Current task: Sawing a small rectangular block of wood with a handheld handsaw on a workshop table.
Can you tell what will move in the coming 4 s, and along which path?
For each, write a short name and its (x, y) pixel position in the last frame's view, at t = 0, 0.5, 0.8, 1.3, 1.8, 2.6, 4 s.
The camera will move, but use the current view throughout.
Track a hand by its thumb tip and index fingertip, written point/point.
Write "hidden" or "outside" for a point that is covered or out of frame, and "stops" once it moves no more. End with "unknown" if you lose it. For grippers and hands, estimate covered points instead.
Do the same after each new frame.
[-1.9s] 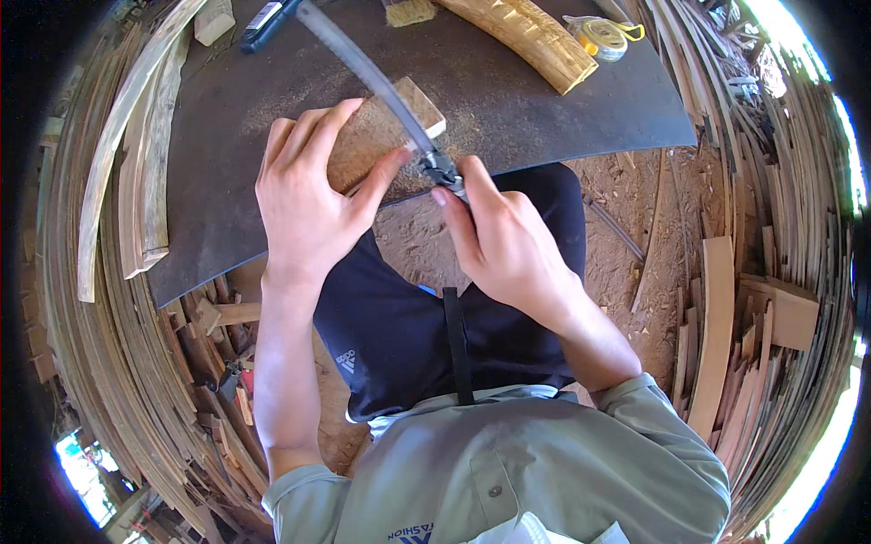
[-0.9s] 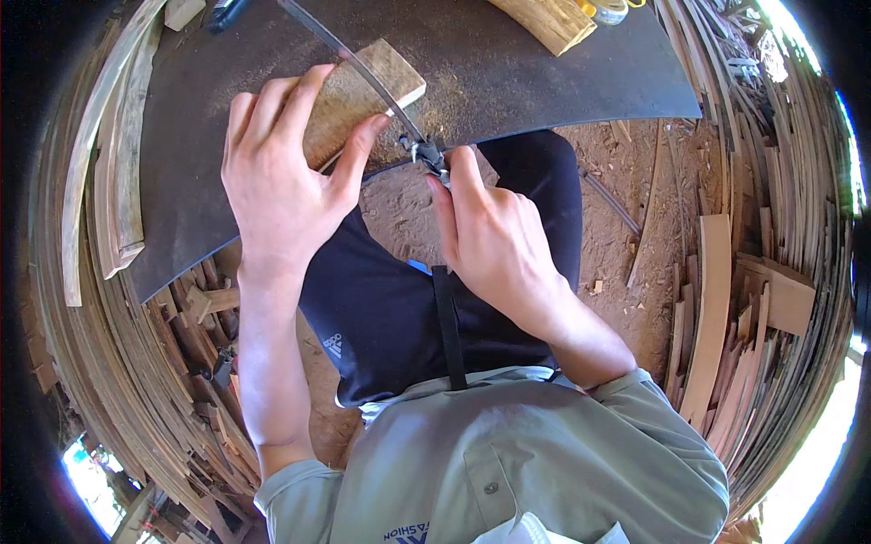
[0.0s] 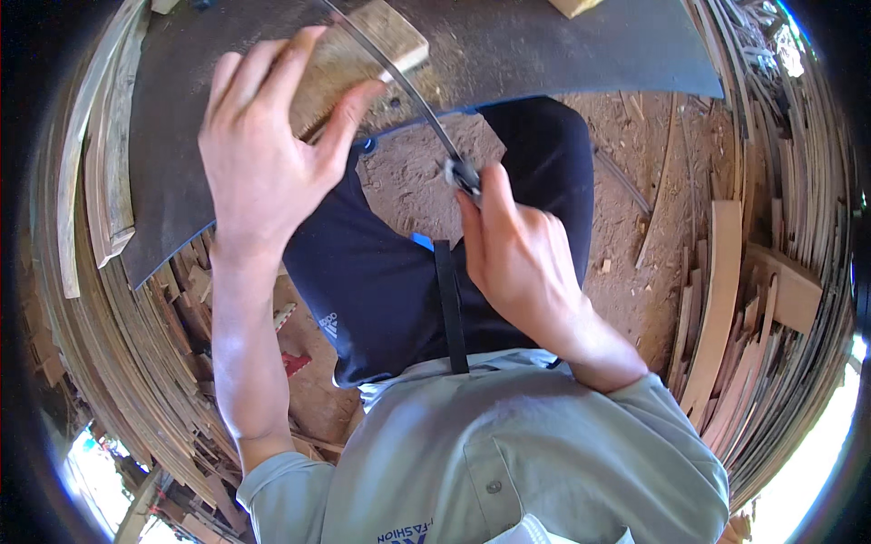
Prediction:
handsaw with narrow steel blade: (435, 126) (466, 155) (476, 95) (398, 67) (397, 78) (384, 63) (441, 119)
left hand: (357, 85)/(321, 34) (343, 74)/(310, 27) (348, 76)/(312, 28) (349, 80)/(316, 29) (345, 77)/(314, 28) (353, 83)/(314, 31) (366, 72)/(327, 24)
right hand: (455, 200)/(475, 189) (487, 227)/(504, 219) (486, 184)/(508, 174) (430, 148)/(459, 140) (426, 149)/(459, 143) (413, 136)/(444, 132) (455, 191)/(483, 189)

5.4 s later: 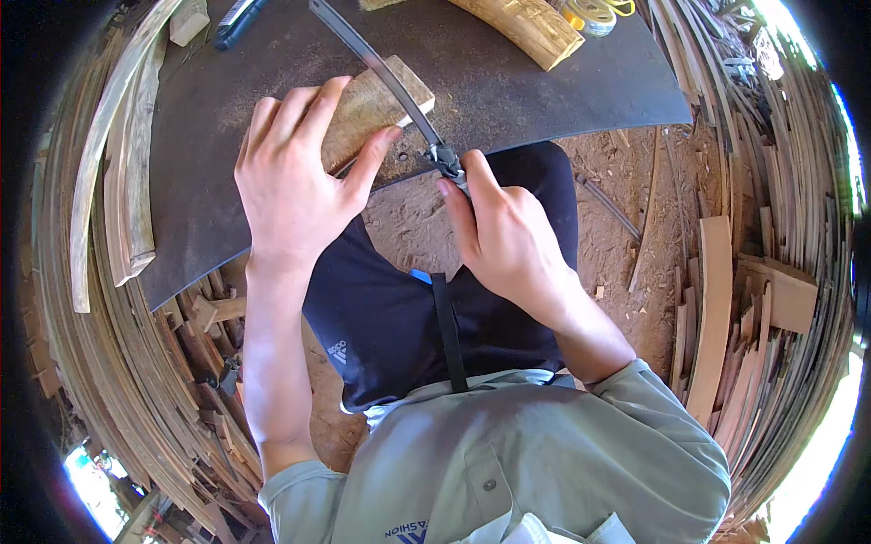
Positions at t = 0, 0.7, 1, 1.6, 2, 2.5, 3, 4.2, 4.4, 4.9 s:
handsaw with narrow steel blade: (423, 126) (418, 130) (436, 145) (422, 133) (426, 128) (443, 156) (470, 177) (461, 175) (421, 147) (455, 171)
right hand: (440, 191)/(468, 187) (440, 196)/(466, 189) (459, 210)/(474, 190) (443, 201)/(462, 186) (447, 196)/(467, 184) (459, 220)/(479, 217) (480, 234)/(498, 217) (474, 230)/(497, 220) (457, 216)/(479, 202) (475, 231)/(493, 219)

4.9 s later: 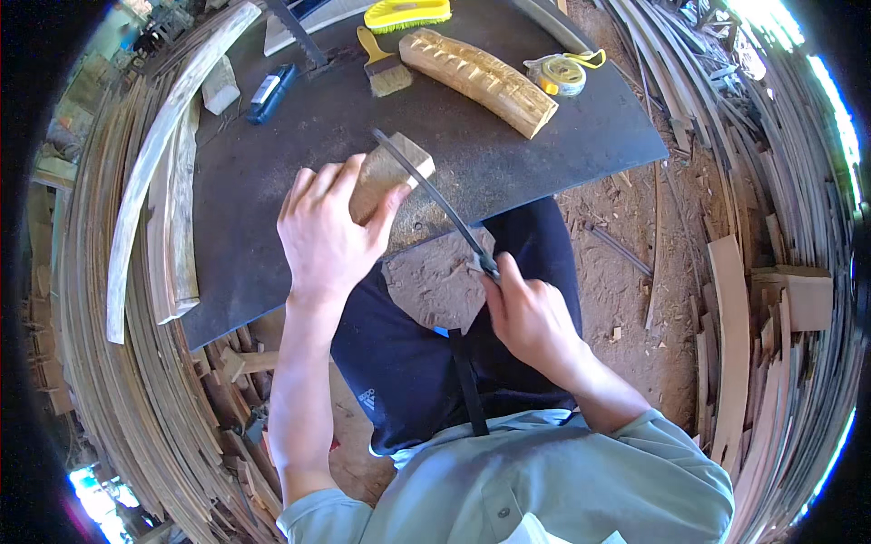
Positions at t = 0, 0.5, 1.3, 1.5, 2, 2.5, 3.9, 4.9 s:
handsaw with narrow steel blade: (465, 234) (473, 238) (475, 234) (480, 221) (491, 210) (517, 211) (427, 219) (461, 228)
small rectangular wood block: (382, 177) (382, 188) (345, 197) (339, 203) (271, 216) (272, 192) (366, 200) (381, 192)
left hand: (404, 191)/(366, 159) (402, 199)/(361, 173) (369, 210)/(330, 175) (364, 220)/(310, 168) (300, 235)/(248, 172) (288, 208)/(229, 150) (384, 209)/(352, 172) (394, 205)/(355, 171)
right hand: (485, 284)/(500, 273) (499, 294)/(509, 283) (495, 293)/(506, 288) (484, 292)/(499, 271) (514, 279)/(509, 249) (535, 275)/(531, 251) (447, 273)/(465, 263) (463, 284)/(477, 268)

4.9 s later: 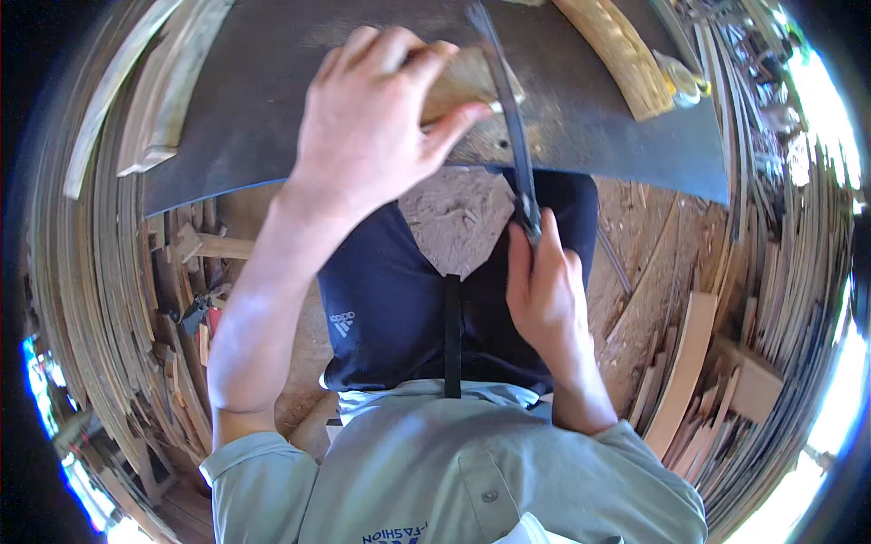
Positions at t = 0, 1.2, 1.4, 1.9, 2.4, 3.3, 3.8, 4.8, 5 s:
handsaw with narrow steel blade: (521, 166) (516, 129) (528, 157) (522, 143) (517, 130) (569, 118) (567, 96) (555, 106) (560, 114)
small rectangular wood block: (453, 87) (446, 75) (454, 77) (447, 73) (445, 65) (453, 65) (461, 65) stops
left hand: (462, 108)/(431, 52) (474, 95)/(438, 44) (480, 97)/(447, 45) (479, 94)/(445, 43) (478, 89)/(440, 41) (479, 87)/(446, 36) (487, 88)/(447, 38) stops
right hand: (502, 228)/(521, 217) (522, 211)/(539, 199) (528, 236)/(545, 230) (533, 223)/(551, 218) (527, 217)/(544, 209) (569, 200)/(574, 189) (571, 175)/(586, 167) (546, 179)/(563, 166) (552, 184)/(562, 182)

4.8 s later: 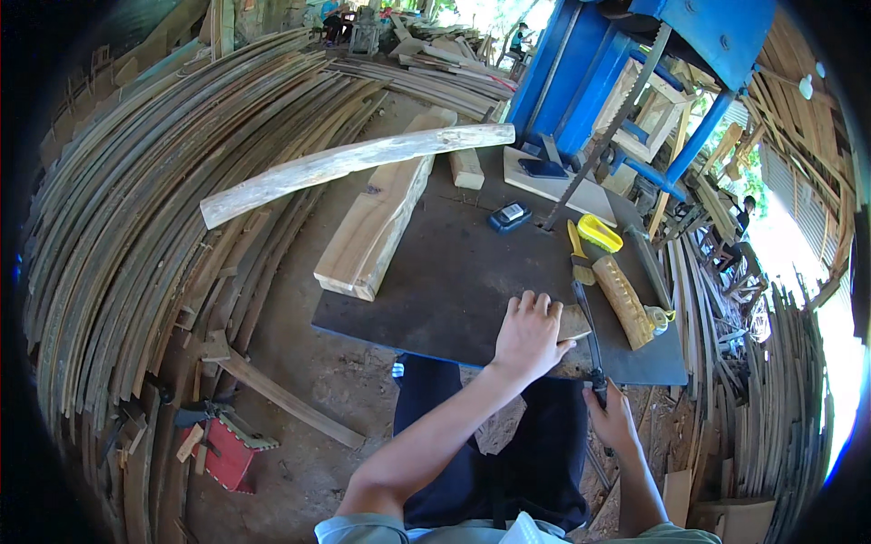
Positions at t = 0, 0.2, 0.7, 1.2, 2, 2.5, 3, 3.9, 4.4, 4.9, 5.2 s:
handsaw with narrow steel blade: (595, 351) (595, 355) (587, 357) (567, 362) (566, 359) (569, 351) (563, 383) (596, 407) (581, 349) (577, 352) (572, 355)
small rectangular wood block: (562, 324) (561, 325) (510, 253) (550, 330) (552, 331) (550, 328) (551, 329) (557, 333) (557, 338) stops
right hand: (587, 392)/(594, 385) (588, 396)/(591, 395) (578, 398)/(587, 390) (567, 396)/(575, 399) (564, 396)/(574, 399) (566, 388)/(576, 394) (559, 417)/(569, 421) (584, 443)/(593, 441) (577, 385)/(583, 385) (573, 389)/(583, 396) (569, 390)/(579, 394)

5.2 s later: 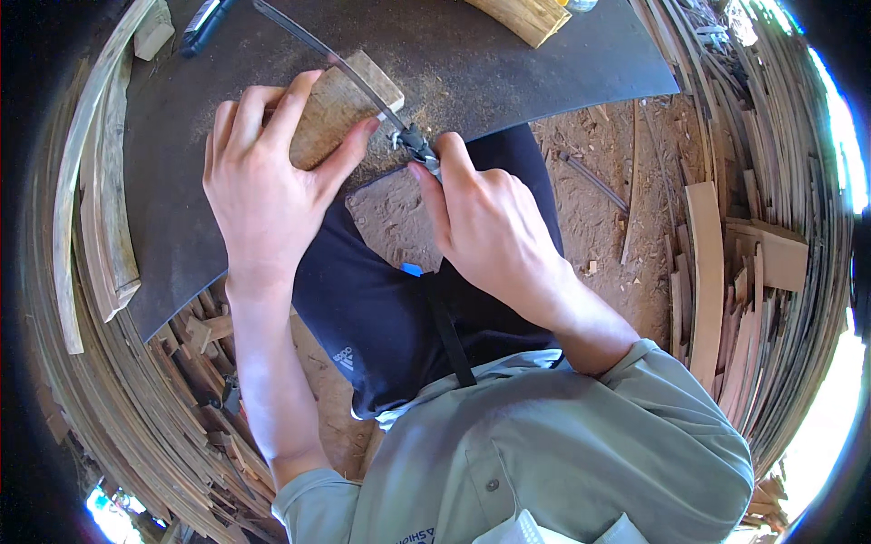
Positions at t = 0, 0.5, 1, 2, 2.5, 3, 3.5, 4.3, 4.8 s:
handsaw with narrow steel blade: (389, 114) (492, 213) (389, 96) (425, 146) (425, 107) (390, 104) (507, 209) (387, 95) (396, 103)
small rectangular wood block: (338, 110) (342, 105) (335, 107) (339, 105) (328, 105) (333, 106) (321, 94) (327, 99) (329, 96)
left hand: (364, 126)/(315, 82) (362, 116)/(317, 72) (366, 123)/(309, 80) (369, 117)/(305, 81) (359, 120)/(301, 83) (367, 121)/(303, 84) (351, 106)/(293, 74) (352, 112)/(299, 76) (366, 109)/(301, 76)
right hand: (417, 177)/(446, 170) (511, 272)/(531, 267) (419, 162)/(454, 164) (445, 204)/(475, 203) (457, 182)/(485, 183) (419, 162)/(454, 164) (526, 266)/(545, 263) (419, 159)/(455, 162) (430, 175)/(462, 171)

